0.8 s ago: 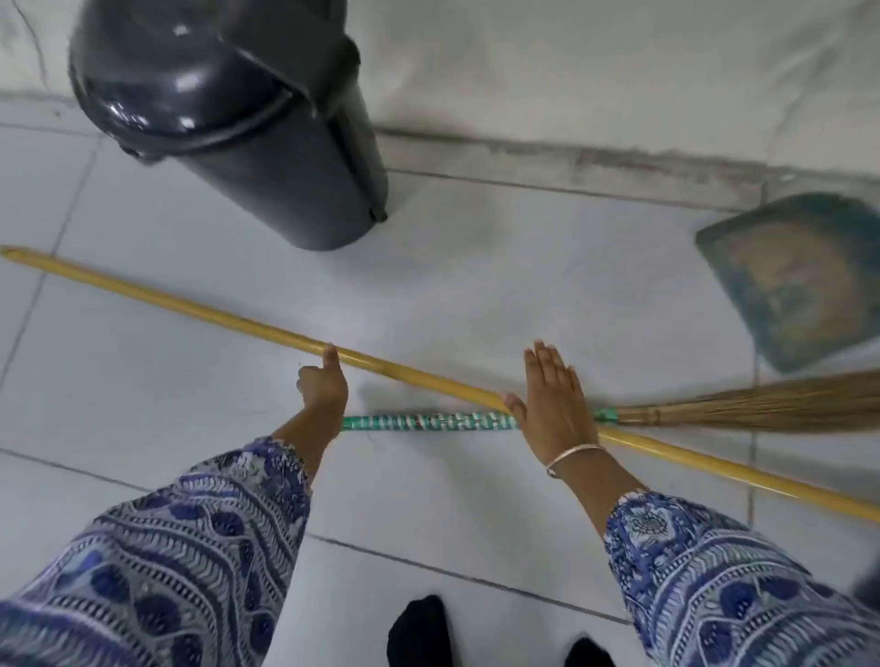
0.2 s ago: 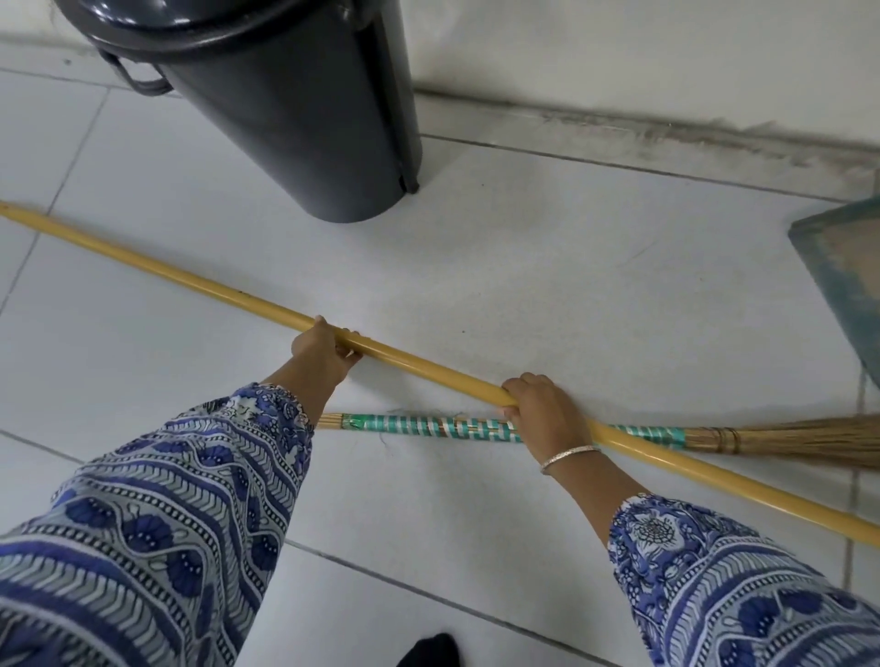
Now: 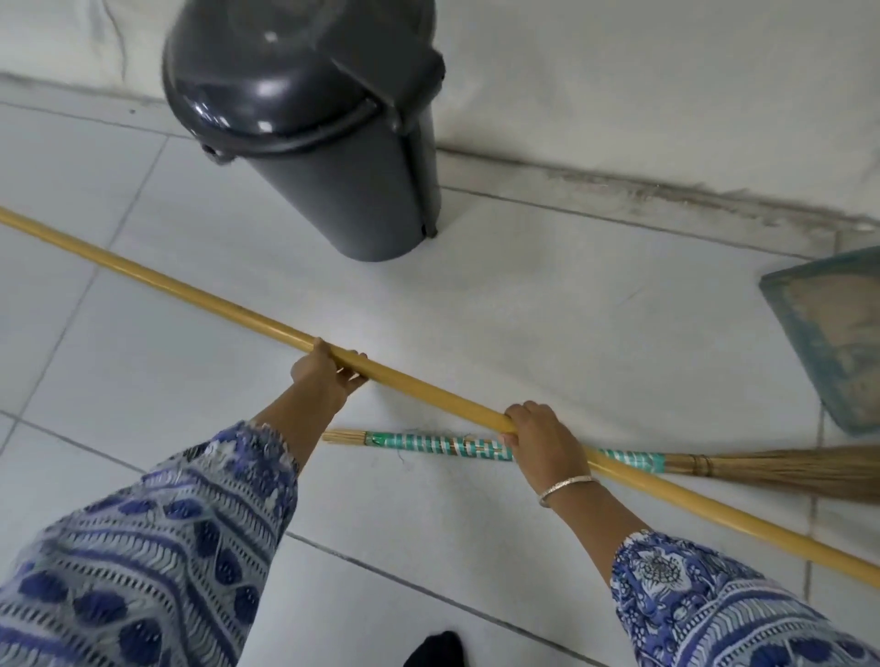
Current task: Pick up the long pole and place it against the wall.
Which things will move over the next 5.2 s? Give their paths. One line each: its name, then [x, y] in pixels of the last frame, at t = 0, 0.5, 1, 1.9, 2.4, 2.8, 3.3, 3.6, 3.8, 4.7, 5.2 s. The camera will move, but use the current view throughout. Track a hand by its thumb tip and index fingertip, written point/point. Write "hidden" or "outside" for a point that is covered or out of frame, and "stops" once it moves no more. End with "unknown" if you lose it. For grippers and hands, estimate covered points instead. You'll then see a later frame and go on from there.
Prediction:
mop with long yellow pole: [474, 411] [251, 185] hidden hidden hidden hidden hidden hidden hidden hidden hidden
left hand: [328, 340]/[338, 351] outside unknown
right hand: [505, 428]/[507, 419] [642, 447]/[596, 422] unknown

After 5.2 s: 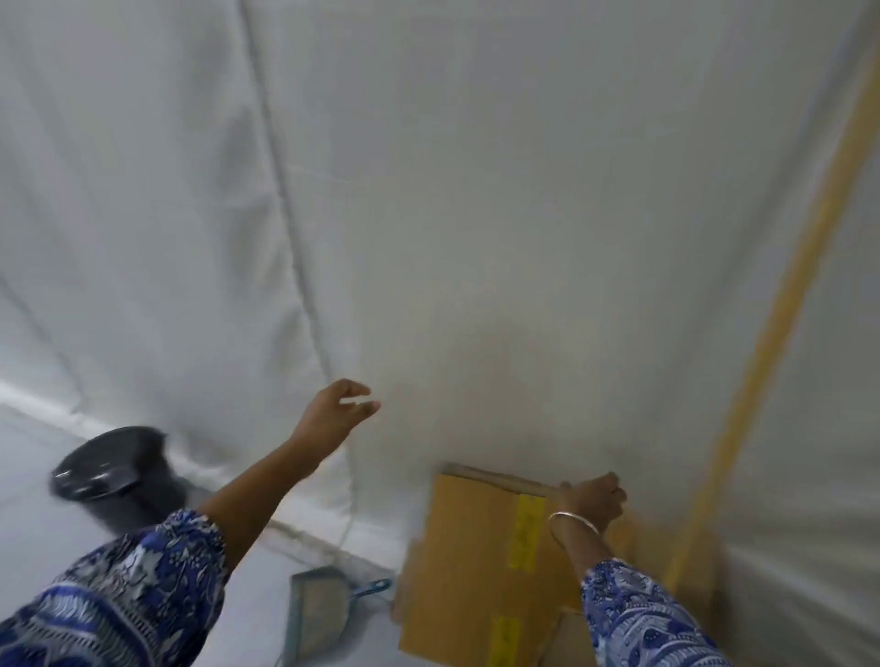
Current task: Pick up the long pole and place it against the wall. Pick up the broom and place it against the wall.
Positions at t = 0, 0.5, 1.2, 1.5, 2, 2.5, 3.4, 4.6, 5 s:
straw broom with green wrapped handle: hidden outside outside outside outside [138, 609] outside outside outside
left hand: [379, 404]/[371, 397] outside outside [37, 639]/[23, 655] [73, 656]/outside [68, 513]/[66, 521] [194, 571]/[162, 566] outside outside
right hand: [564, 491]/[606, 482] [141, 512]/[183, 486] [75, 575]/[107, 555] [102, 658]/[128, 635] outside [109, 583]/[118, 570] outside outside outside

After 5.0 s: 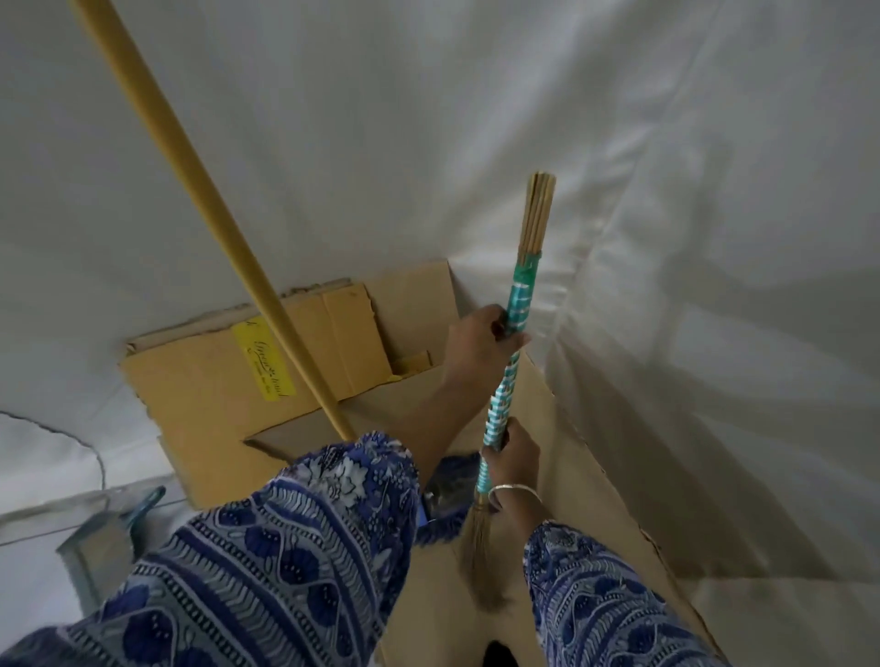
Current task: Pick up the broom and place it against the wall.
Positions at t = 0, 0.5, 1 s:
straw broom with green wrapped handle: [483, 492] [485, 442] [496, 433]
left hand: [530, 330]/[515, 329] [503, 289]/[496, 294] [516, 275]/[508, 282]
right hand: [484, 447]/[492, 434] [477, 404]/[486, 392] [496, 384]/[506, 374]

